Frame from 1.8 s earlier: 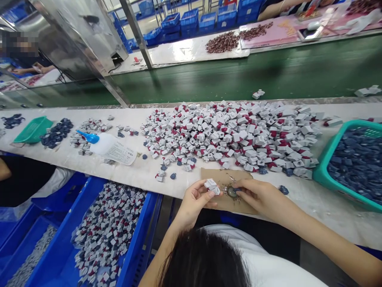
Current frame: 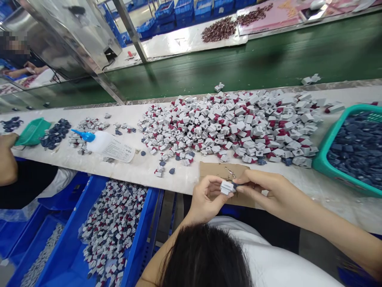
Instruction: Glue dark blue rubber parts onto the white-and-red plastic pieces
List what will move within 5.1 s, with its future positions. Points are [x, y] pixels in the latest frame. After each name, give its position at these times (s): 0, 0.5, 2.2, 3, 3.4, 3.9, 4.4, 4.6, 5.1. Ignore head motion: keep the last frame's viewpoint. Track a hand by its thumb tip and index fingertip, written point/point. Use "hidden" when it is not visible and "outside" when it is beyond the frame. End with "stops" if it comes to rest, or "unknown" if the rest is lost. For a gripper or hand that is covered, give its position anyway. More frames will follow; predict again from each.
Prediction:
white-and-red plastic piece: [227, 187] [247, 188] hidden hidden hidden hidden hidden hidden hidden
dark blue rubber part: [235, 187] [254, 197] hidden hidden hidden hidden hidden hidden hidden
white-and-red plastic piece: [219, 86] [219, 86] [182, 78] [204, 185] [203, 182] [208, 180] [220, 185] [219, 185] [225, 193]
left hand: [234, 195]/[224, 186] [238, 179]/[243, 188] [190, 76]/[186, 76] [215, 188]/[211, 178] [212, 184]/[209, 178] [217, 184]/[212, 178] [229, 191]/[223, 180] [230, 193]/[224, 182] [234, 199]/[231, 188]
right hand: [241, 188]/[238, 192] [230, 145]/[214, 166] unknown

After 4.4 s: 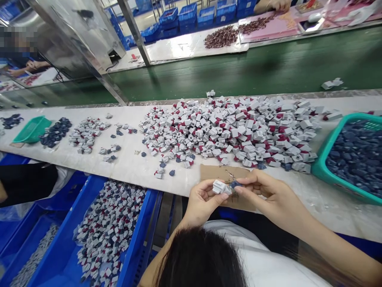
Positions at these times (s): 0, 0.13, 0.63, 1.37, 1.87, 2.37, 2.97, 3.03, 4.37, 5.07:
white-and-red plastic piece: [221, 187] [221, 188] [227, 195] [247, 193] [123, 196] hidden hidden hidden hidden hidden
dark blue rubber part: [235, 184] [232, 187] [236, 192] [253, 205] hidden hidden hidden hidden hidden hidden
white-and-red plastic piece: [211, 93] [211, 93] [211, 93] [211, 93] [211, 93] [211, 93] [221, 39] [224, 35] hidden hidden
white-and-red plastic piece: [332, 83] [332, 83] [332, 83] [332, 83] [332, 83] [332, 83] [332, 83] [332, 83] hidden [270, 62]
left hand: [229, 194]/[223, 183] [230, 196]/[224, 185] [235, 202]/[232, 192] [241, 186]/[248, 193] [125, 193]/[127, 193] [175, 91]/[171, 87] [176, 89]/[172, 87] [176, 89]/[172, 87] [250, 88]/[239, 95] [225, 95]/[219, 93]
right hand: [236, 188]/[237, 188] [236, 189]/[238, 193] [240, 195]/[249, 206] [239, 148]/[222, 175] [279, 145]/[273, 133] [337, 150]/[344, 133] [348, 145]/[344, 130] [347, 145]/[343, 128] [363, 142]/[352, 127] [352, 152]/[335, 146]

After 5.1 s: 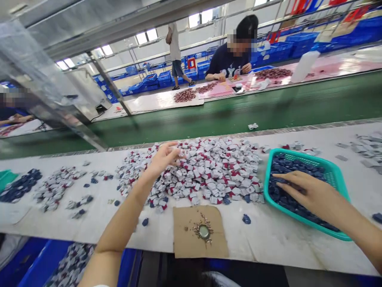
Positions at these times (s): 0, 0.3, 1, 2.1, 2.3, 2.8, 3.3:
white-and-red plastic piece: [178, 150] [174, 200] [173, 222] [176, 221] [179, 223] [184, 226] [191, 228]
dark blue rubber part: hidden [246, 202] [207, 232] [201, 220] [197, 220] [191, 225] [200, 227]
left hand: [181, 148]/[180, 144] [174, 189]/[179, 194] [178, 224]/[177, 213] [179, 224]/[183, 215] [185, 228]/[184, 220] [191, 235]/[186, 226] [197, 234]/[191, 228]
right hand: [280, 185]/[273, 178] [240, 205]/[236, 203] [206, 231]/[204, 232] [202, 224]/[201, 217] [197, 226]/[197, 220] [195, 228]/[192, 231] [195, 212]/[191, 207]

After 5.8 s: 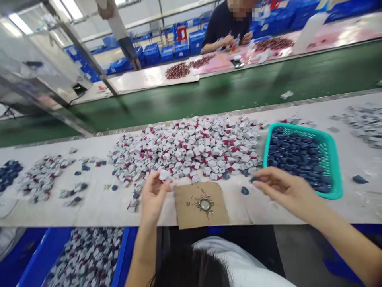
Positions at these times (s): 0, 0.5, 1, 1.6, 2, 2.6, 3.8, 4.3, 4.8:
white-and-red plastic piece: [165, 176] [181, 205] [181, 205] [185, 210] [187, 213] [193, 213] [160, 202] hidden hidden
dark blue rubber part: [255, 179] [205, 207] [203, 206] [200, 206] [199, 211] [203, 217] [168, 200] hidden hidden
white-and-red plastic piece: [287, 95] [287, 95] [287, 95] [287, 95] [287, 95] [287, 95] [287, 95] [287, 95] [250, 112]
left hand: [169, 179]/[163, 172] [189, 209]/[185, 201] [189, 208]/[184, 201] [195, 215]/[188, 205] [198, 219]/[190, 208] [199, 210]/[200, 212] [155, 189]/[164, 195] [100, 176]/[92, 168] [214, 107]/[209, 106]
right hand: [254, 184]/[251, 180] [210, 208]/[208, 213] unknown

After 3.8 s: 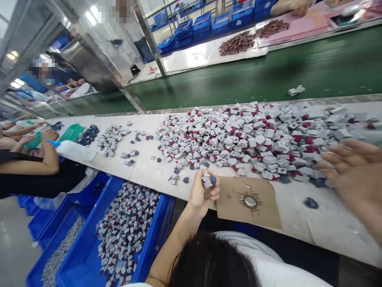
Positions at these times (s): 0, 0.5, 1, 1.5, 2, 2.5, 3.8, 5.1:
white-and-red plastic piece: [295, 90] [295, 90] [275, 103] [250, 118] [225, 134] [206, 179] [241, 199] [208, 185]
dark blue rubber part: hidden hidden hidden outside [258, 199] hidden [255, 201] [214, 186]
left hand: [202, 167]/[208, 175] [155, 144]/[149, 136] [288, 86]/[278, 85] [281, 91]/[276, 87] [222, 137]/[221, 127] [212, 182]/[207, 176] [250, 209]/[238, 194] [203, 170]/[218, 186]

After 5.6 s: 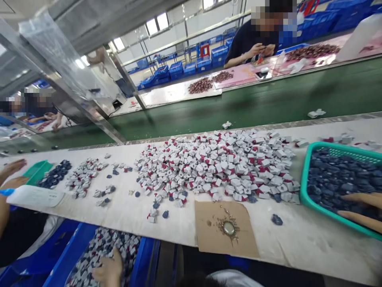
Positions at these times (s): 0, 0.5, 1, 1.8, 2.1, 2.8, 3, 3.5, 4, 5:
white-and-red plastic piece: [227, 125] [227, 125] [224, 117] [210, 239] [208, 232] [196, 222] [195, 226] [201, 230] [210, 240] [180, 220]
dark blue rubber part: hidden hidden [354, 196] [223, 218] [226, 226] [233, 229] [228, 227] [225, 225] [220, 237] [185, 225]
left hand: [114, 239]/[108, 251] [225, 119]/[223, 114] [221, 119]/[216, 119] [216, 217]/[224, 227] [222, 227]/[224, 228] [207, 225]/[201, 206] [205, 230]/[202, 216] [211, 236]/[206, 223] [221, 247]/[216, 233] [174, 206]/[191, 219]

